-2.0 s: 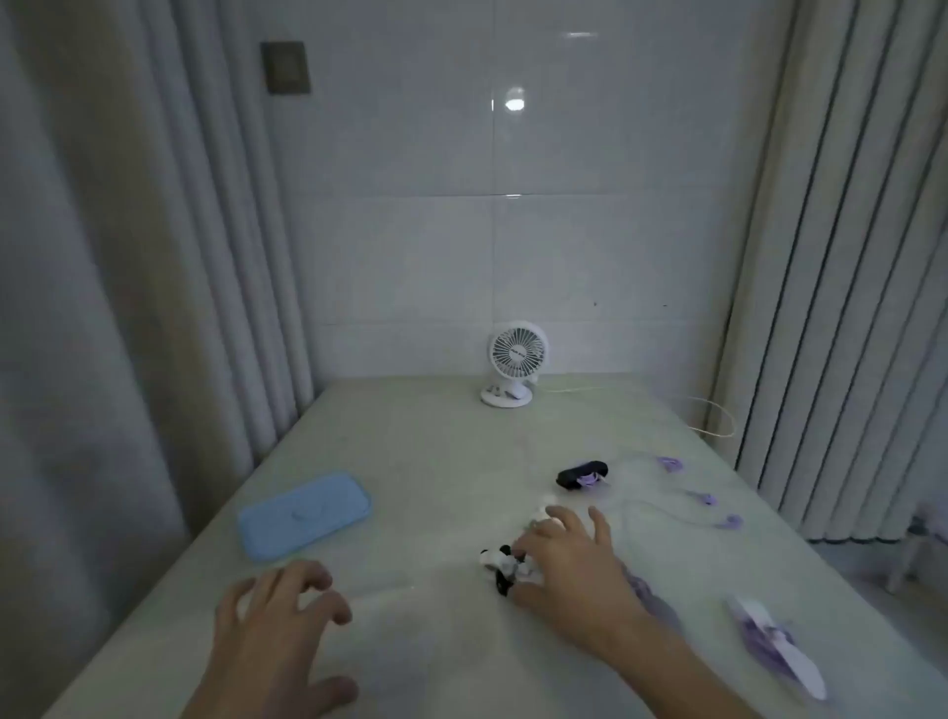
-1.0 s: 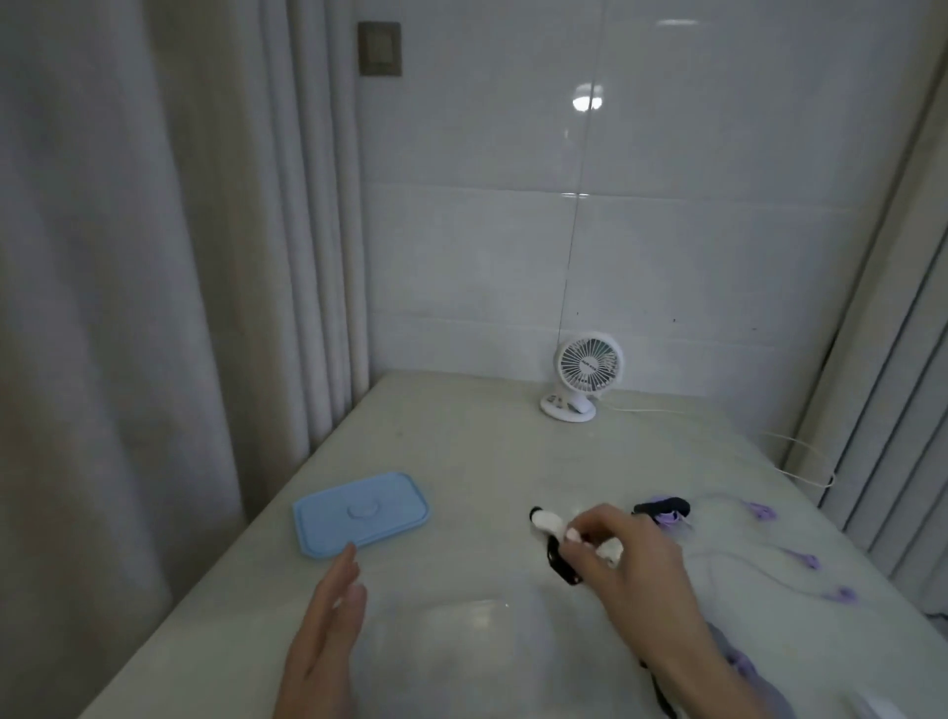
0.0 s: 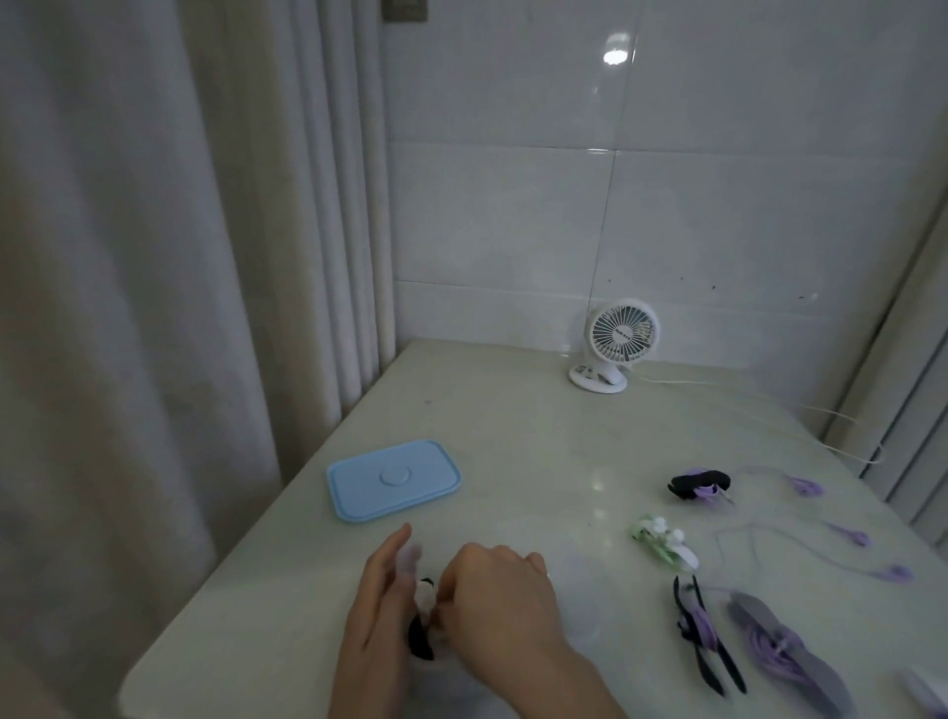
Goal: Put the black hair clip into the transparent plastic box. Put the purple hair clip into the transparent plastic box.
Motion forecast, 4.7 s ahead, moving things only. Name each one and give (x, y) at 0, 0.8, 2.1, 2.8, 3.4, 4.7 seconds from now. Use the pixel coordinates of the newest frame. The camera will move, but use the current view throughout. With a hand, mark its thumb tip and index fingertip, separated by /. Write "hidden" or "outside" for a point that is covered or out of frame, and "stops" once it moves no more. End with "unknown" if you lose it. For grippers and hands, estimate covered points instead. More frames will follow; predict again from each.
black clip with white cord: (424, 623) (476, 583) stops
black clip with purple earphones: (705, 635) (709, 639) (518, 547) (573, 500) (619, 486) (669, 490)
transparent plastic box: (496, 623) (538, 598) (517, 595) (555, 609) stops
left hand: (423, 549)/(422, 524) (445, 536)/(447, 508) (450, 530)/(446, 515) (563, 495)/(557, 468) (588, 455)/(595, 436) (648, 458)/(657, 435)
right hand: (441, 588)/(449, 574) (686, 586)/(702, 574) (515, 540)/(512, 530) (555, 511)/(574, 449) (623, 487)/(599, 453) (669, 509)/(658, 513)

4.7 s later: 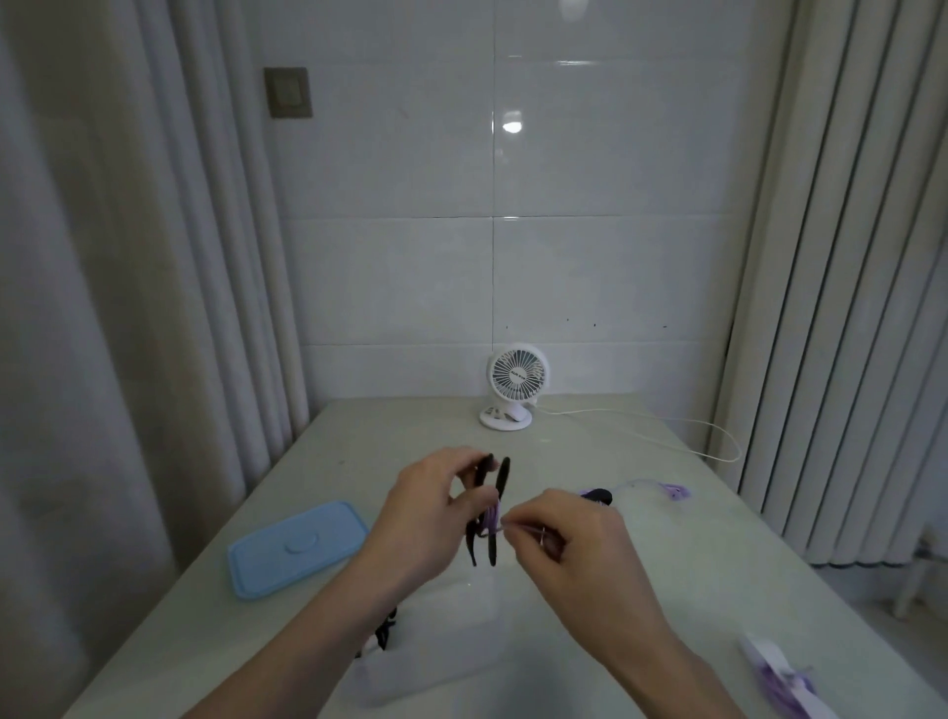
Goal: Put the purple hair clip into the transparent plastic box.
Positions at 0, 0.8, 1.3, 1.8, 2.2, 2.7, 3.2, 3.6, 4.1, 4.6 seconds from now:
black clip with purple earphones: (487, 513) (511, 558) (489, 479) (494, 534) (518, 551) (500, 494) (501, 528) (505, 555) (501, 566) (435, 529)
left hand: (496, 488)/(503, 467) (512, 514)/(536, 501) (478, 449)/(481, 436) (502, 505)/(518, 488) (513, 508)/(535, 488) (487, 463)/(491, 458) (512, 500)/(509, 478) (512, 515)/(537, 497) (518, 508)/(538, 522) (443, 529)/(462, 514)
right hand: (511, 530)/(500, 535) (537, 492)/(545, 494) (509, 564)/(498, 569) (524, 512)/(518, 513) (549, 496)/(551, 503) (511, 579)/(491, 588) (526, 540)/(519, 531) (522, 515)/(517, 495) (512, 506)/(525, 500) (463, 518)/(463, 506)

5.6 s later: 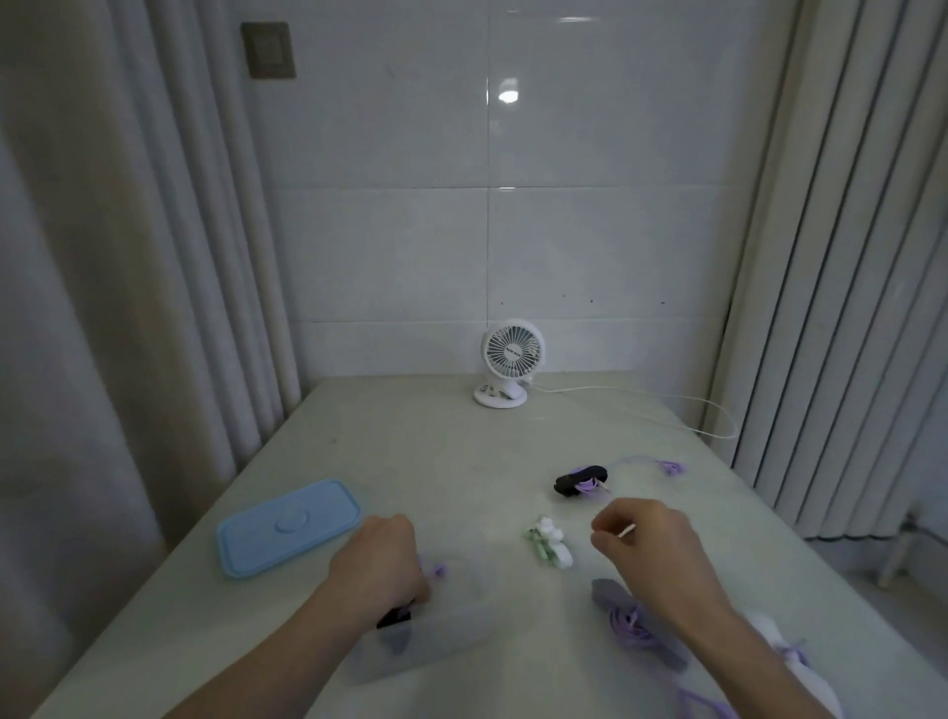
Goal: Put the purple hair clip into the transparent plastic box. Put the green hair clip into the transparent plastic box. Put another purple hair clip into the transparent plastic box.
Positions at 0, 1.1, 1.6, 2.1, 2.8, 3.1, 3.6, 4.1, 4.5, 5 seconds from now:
black clip with purple earphones: (400, 608) (404, 583) (397, 583) (391, 582) (390, 584) (389, 584) (398, 579) (399, 573) (398, 570) (405, 580)
green clip with white earphones: (550, 543) (531, 519) (420, 530) (418, 577) (426, 590) stops
black clip with purple earphones: (581, 480) (581, 480) (581, 480) (581, 480) (581, 480) (581, 480) (581, 480) (563, 486) (557, 474) (514, 471)
left hand: (428, 583)/(401, 562) (433, 600)/(405, 568) (420, 603)/(413, 574) (415, 605)/(404, 575) (423, 597)/(408, 566) (431, 596)/(413, 566) (429, 594)/(415, 559) (432, 601)/(417, 556) (448, 593)/(423, 529) (532, 499)/(493, 442)
right hand: (597, 537)/(593, 538) (536, 531)/(528, 514) (430, 536)/(414, 511) (426, 575)/(421, 559) (423, 556)/(434, 553) (532, 460)/(526, 455) (584, 503)/(577, 462) (562, 497)/(548, 474) (550, 479)/(551, 471) (496, 444)/(504, 444)

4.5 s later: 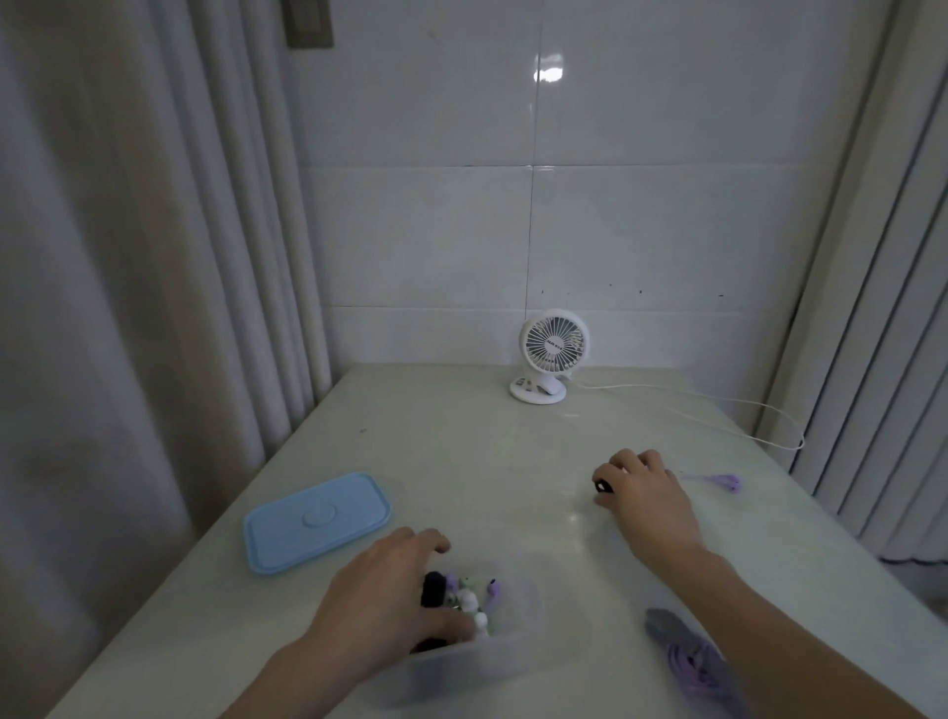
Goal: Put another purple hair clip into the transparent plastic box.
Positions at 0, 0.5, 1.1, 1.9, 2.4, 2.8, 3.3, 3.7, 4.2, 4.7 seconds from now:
black clip with purple earphones: (434, 597) (442, 612) (453, 631) (453, 631) (453, 631) (453, 631) (453, 631) (453, 631) hidden hidden
black clip with purple earphones: (606, 485) (586, 494) (624, 483) (593, 506) (582, 525) (568, 494) (566, 472) (563, 479) (609, 541) (646, 557)
left hand: (486, 618)/(458, 541) (587, 521)/(540, 450) (586, 461)/(575, 441) (552, 479)/(559, 440) (544, 493)/(558, 462) (533, 466)/(542, 447) (525, 424)/(533, 440) (536, 430)/(515, 433) (551, 435)/(559, 492) (565, 451)/(624, 467)
right hand: (596, 490)/(597, 480) (544, 454)/(553, 453) (605, 443)/(561, 489) (624, 453)/(612, 459) (635, 444)/(635, 447) (632, 464)/(630, 463) (585, 515)/(581, 516) (565, 523)/(556, 523) (567, 492)/(551, 496) (600, 470)/(582, 479)

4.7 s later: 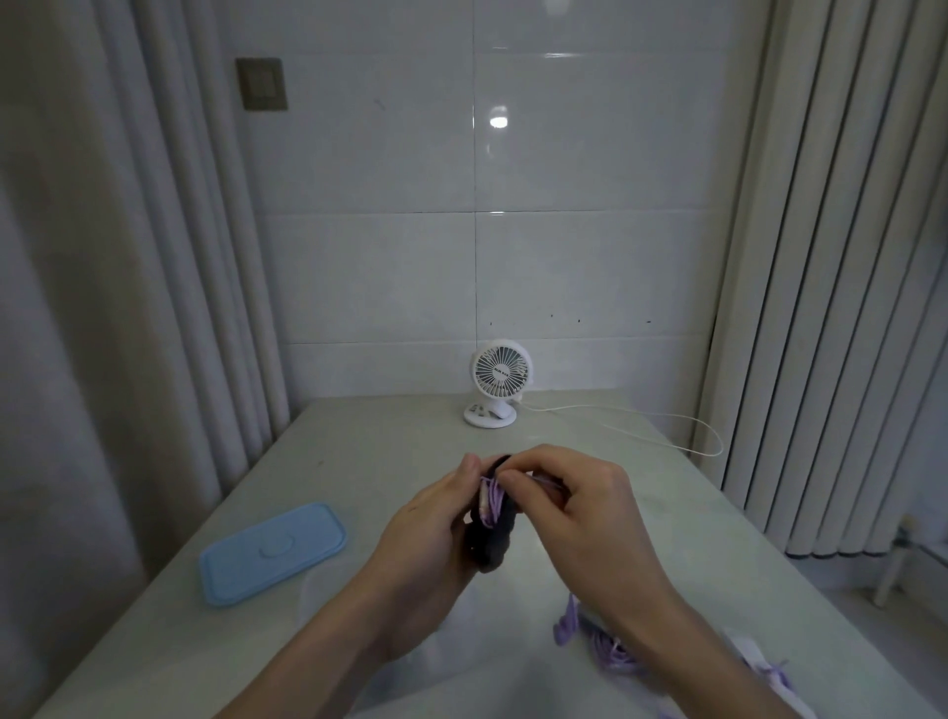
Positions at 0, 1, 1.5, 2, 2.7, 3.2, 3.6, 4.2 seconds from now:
black clip with purple earphones: (492, 510) (495, 491) (501, 520) (513, 526) (480, 485) (483, 487) (491, 518) (487, 535)
left hand: (483, 458)/(534, 469) (503, 502)/(515, 447) (506, 535)/(516, 470) (511, 571)/(525, 489) (485, 510)/(492, 454) (486, 510)/(485, 455) (483, 550)/(498, 490) (478, 563)/(502, 501)
right hand: (511, 472)/(494, 479) (503, 496)/(498, 504) (518, 471)/(526, 471) (533, 489)/(530, 493) (499, 554)/(475, 549) (491, 530)/(481, 551) (514, 478)/(516, 477) (514, 491)/(519, 493)

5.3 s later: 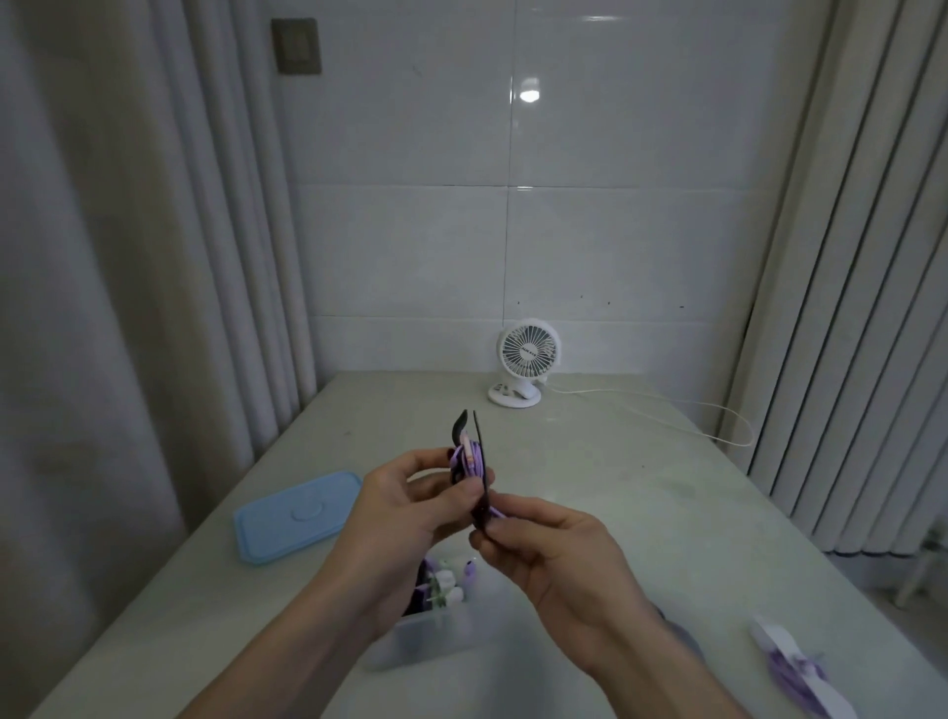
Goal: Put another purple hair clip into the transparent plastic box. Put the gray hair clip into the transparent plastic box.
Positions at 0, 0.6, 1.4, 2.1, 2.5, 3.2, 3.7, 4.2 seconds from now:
black clip with purple earphones: (470, 465) (458, 468) (447, 495) (482, 547) (502, 558) (505, 555) (500, 569) (500, 569)
gray clip with purple earphones: (681, 637) (681, 637) (681, 637) (681, 637) (681, 637) (681, 637) (670, 631) (662, 559)
left hand: (479, 486)/(475, 464) (477, 497)/(454, 468) (464, 524)/(454, 484) (489, 556)/(466, 552) (514, 554)/(480, 556) (497, 573)/(472, 571) (475, 522)/(465, 521) (570, 514)/(554, 471)
right hand: (485, 536)/(476, 505) (478, 530)/(463, 523) (481, 528)/(470, 526) (524, 545)/(514, 526) (542, 575)/(520, 567) (612, 589)/(604, 570) (634, 628)/(639, 595) (634, 580)/(619, 544)

